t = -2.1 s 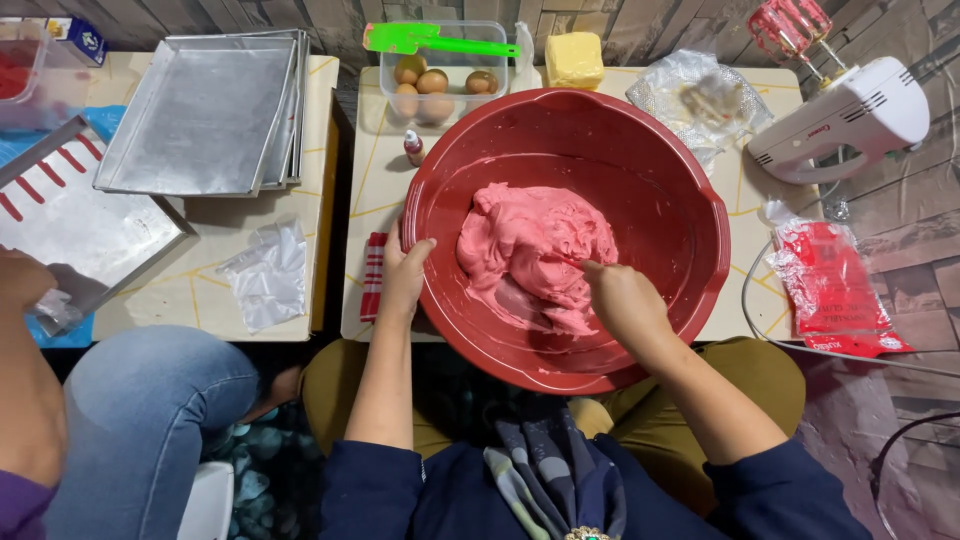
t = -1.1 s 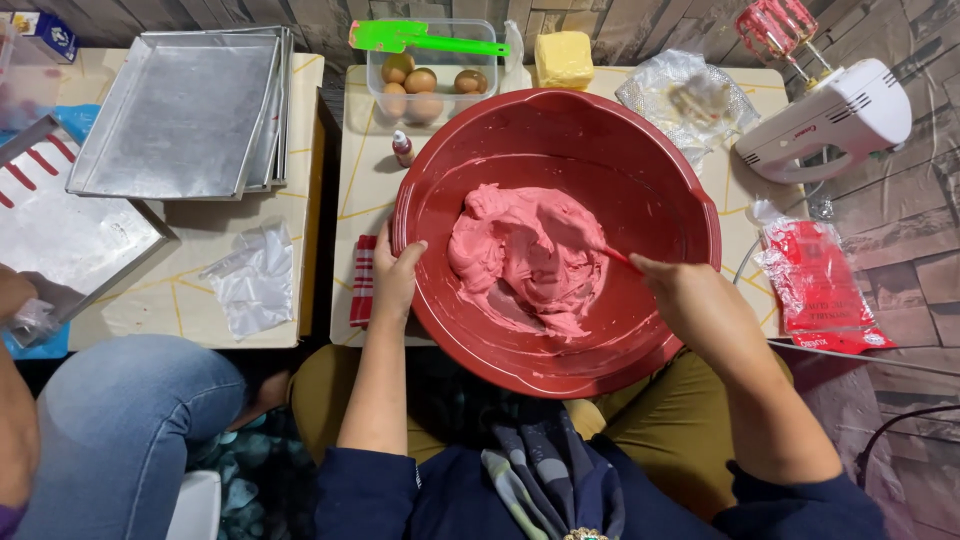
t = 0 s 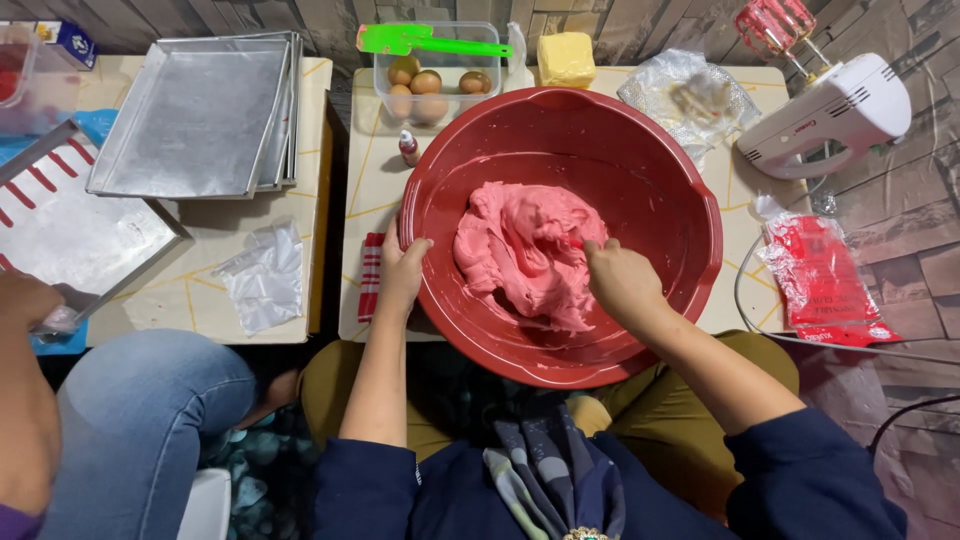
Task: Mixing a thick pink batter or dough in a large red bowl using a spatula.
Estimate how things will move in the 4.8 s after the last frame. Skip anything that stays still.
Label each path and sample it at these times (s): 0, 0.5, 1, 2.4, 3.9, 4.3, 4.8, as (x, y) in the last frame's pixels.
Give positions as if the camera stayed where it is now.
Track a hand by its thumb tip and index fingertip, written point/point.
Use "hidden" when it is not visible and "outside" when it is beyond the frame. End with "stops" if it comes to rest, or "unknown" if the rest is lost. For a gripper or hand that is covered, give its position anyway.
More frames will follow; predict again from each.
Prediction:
red spatula: (578, 243) (583, 240) (631, 255) (610, 224) (601, 231) (580, 257) (583, 262)
right hand: (602, 276)/(596, 255) (601, 268)/(593, 246) (689, 285)/(666, 269) (649, 275)/(644, 247) (623, 245)/(616, 230) (614, 295)/(589, 267) (615, 291)/(593, 270)

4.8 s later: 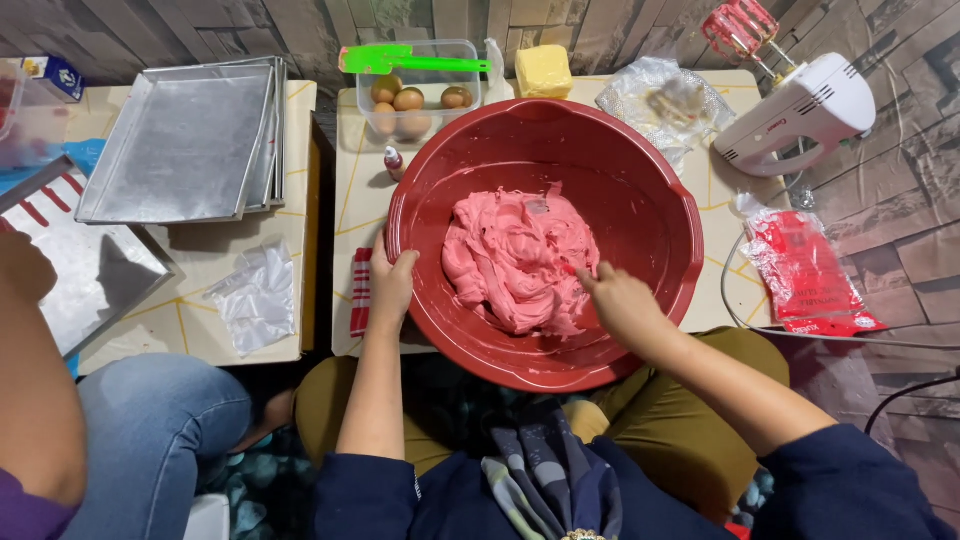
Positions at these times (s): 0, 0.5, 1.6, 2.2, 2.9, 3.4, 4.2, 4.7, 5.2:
red spatula: (570, 268) (624, 231) (576, 277) (594, 281) (581, 289) (598, 208) (582, 279) (599, 313) (582, 239)
right hand: (603, 296)/(580, 276) (669, 269)/(660, 251) (614, 311)/(589, 284) (654, 301)/(627, 287) (596, 307)/(594, 291) (634, 257)/(634, 229) (640, 296)/(615, 284) (633, 332)/(624, 319) (606, 266)/(604, 248)

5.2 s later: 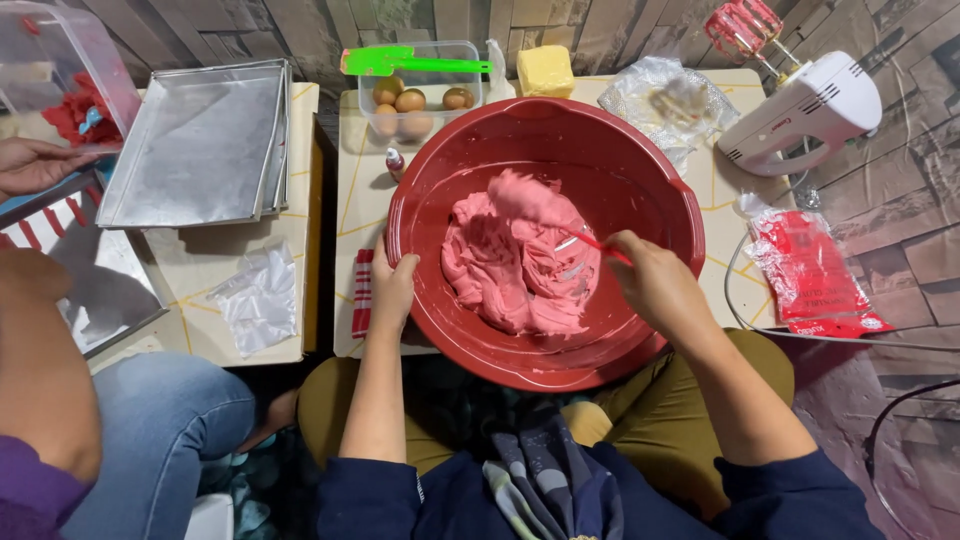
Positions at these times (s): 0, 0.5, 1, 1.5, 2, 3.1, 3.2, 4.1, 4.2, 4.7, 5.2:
red spatula: (582, 237) (613, 264) (620, 274) (541, 312) (581, 262) (609, 304) (589, 312) (572, 262) (586, 253) (618, 291) (552, 278)
left hand: (423, 262)/(407, 224) (423, 257)/(410, 220) (412, 253)/(409, 222) (430, 270)/(395, 244) (442, 309)/(403, 302) (424, 210)/(420, 188) (424, 219)/(420, 197) (414, 237)/(388, 224) (422, 225)/(397, 211) (427, 231)/(425, 206) (448, 264)/(430, 240)
right hand: (606, 264)/(604, 246) (670, 288)/(653, 276) (664, 283)/(651, 273) (577, 339)/(564, 319) (616, 293)/(609, 280) (648, 309)/(640, 306) (621, 319)/(617, 319) (609, 293)/(600, 280) (625, 278)/(615, 265) (667, 305)/(649, 289) (580, 299)/(568, 283)

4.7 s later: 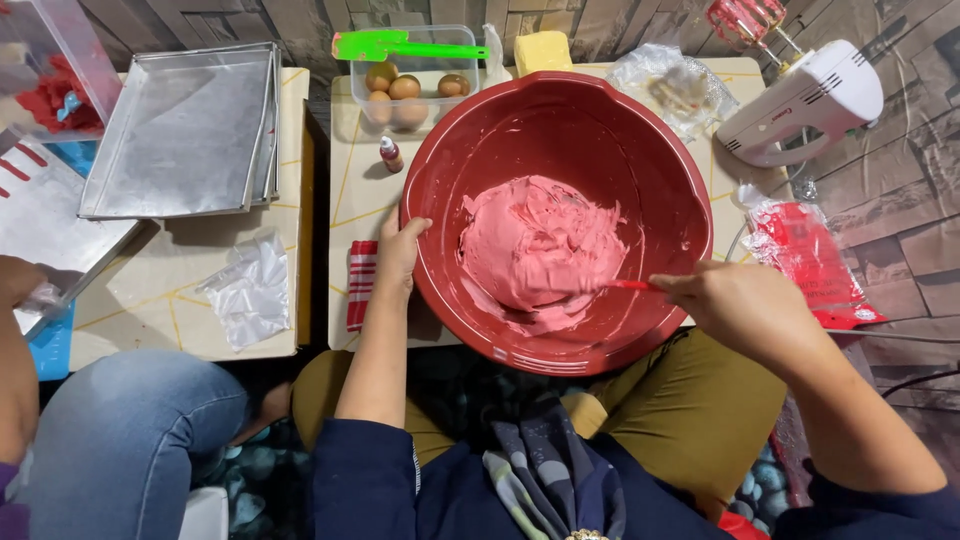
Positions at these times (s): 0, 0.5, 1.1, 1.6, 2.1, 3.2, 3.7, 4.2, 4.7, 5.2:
red spatula: (621, 283) (553, 270) (564, 288) (566, 288) (583, 305) (633, 285) (582, 260) (573, 226) (620, 274) (592, 281)
left hand: (427, 222)/(424, 195) (448, 255)/(430, 231) (445, 254)/(425, 230) (447, 254)/(425, 230) (448, 255)/(426, 231) (433, 256)/(429, 238) (446, 255)/(427, 229) (448, 253)/(427, 228) (447, 254)/(425, 230) (469, 297)/(430, 275)
right hand: (672, 298)/(652, 282) (582, 292)/(569, 275) (600, 315)/(586, 299) (600, 306)/(587, 294) (618, 323)/(604, 308) (693, 301)/(671, 288) (601, 280)/(604, 266) (594, 252)/(586, 241) (675, 296)/(662, 281) (638, 307)/(619, 289)

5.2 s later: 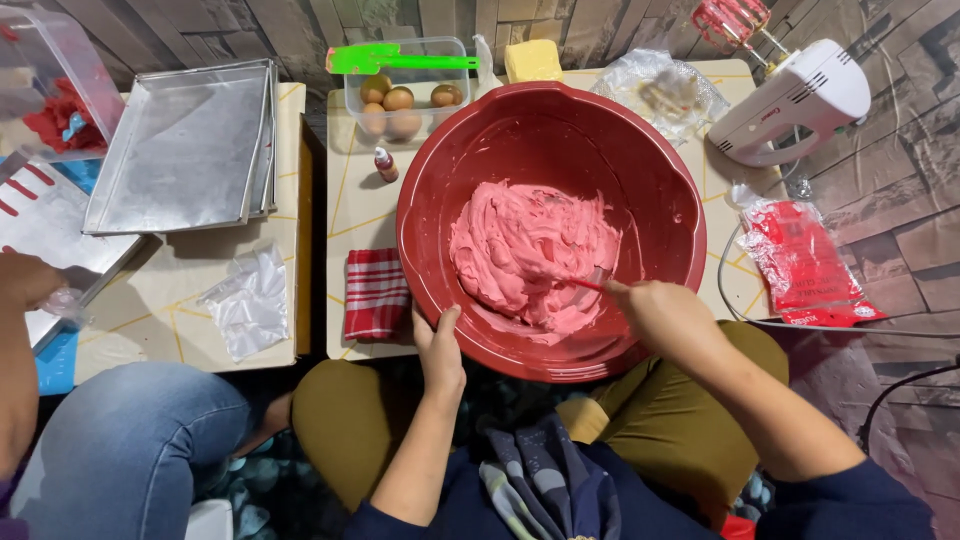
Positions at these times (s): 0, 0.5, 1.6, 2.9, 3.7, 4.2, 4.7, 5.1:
red spatula: (585, 283) (610, 228) (554, 239) (600, 198) (589, 247) (645, 238) (583, 196) (583, 204)
left hand: (463, 302)/(424, 281) (443, 291)/(433, 264) (465, 317)/(405, 301) (472, 321)/(429, 291) (473, 324)/(429, 294) (474, 327)/(430, 295) (448, 311)/(415, 266) (425, 263)/(404, 220)
right hand: (630, 308)/(612, 291) (637, 245)/(638, 239) (584, 250)/(575, 245) (651, 216)/(636, 205) (634, 256)/(619, 251) (676, 272)/(674, 266) (611, 201)/(602, 204) (608, 212)/(602, 206)

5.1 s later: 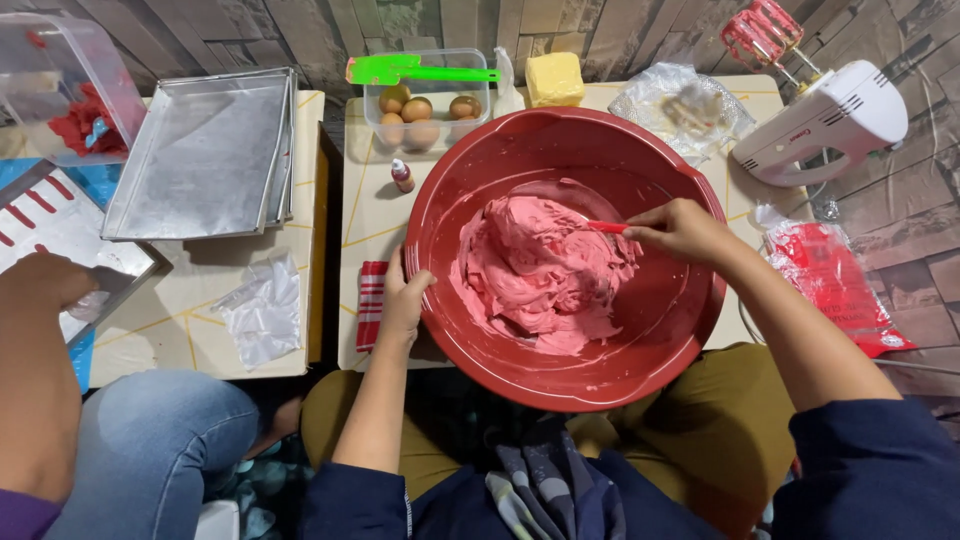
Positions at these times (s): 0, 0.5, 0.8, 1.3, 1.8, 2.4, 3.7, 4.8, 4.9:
red spatula: (603, 226) (630, 275) (586, 271) (637, 245) (618, 208) (608, 274) (594, 267) (627, 239) (642, 223)
left hand: (441, 283)/(422, 238) (468, 314)/(429, 311) (469, 313)/(434, 301) (468, 298)/(417, 294) (463, 323)/(445, 290) (436, 271)/(434, 224) (447, 299)/(417, 245) (472, 342)/(434, 308) (473, 342)/(436, 308)
right hand: (630, 236)/(623, 229) (685, 287)/(662, 275) (611, 291)/(601, 278) (684, 266)/(678, 262) (649, 213)/(648, 221) (661, 286)/(644, 274) (640, 275)/(632, 270) (674, 255)/(661, 245) (694, 252)/(685, 241)

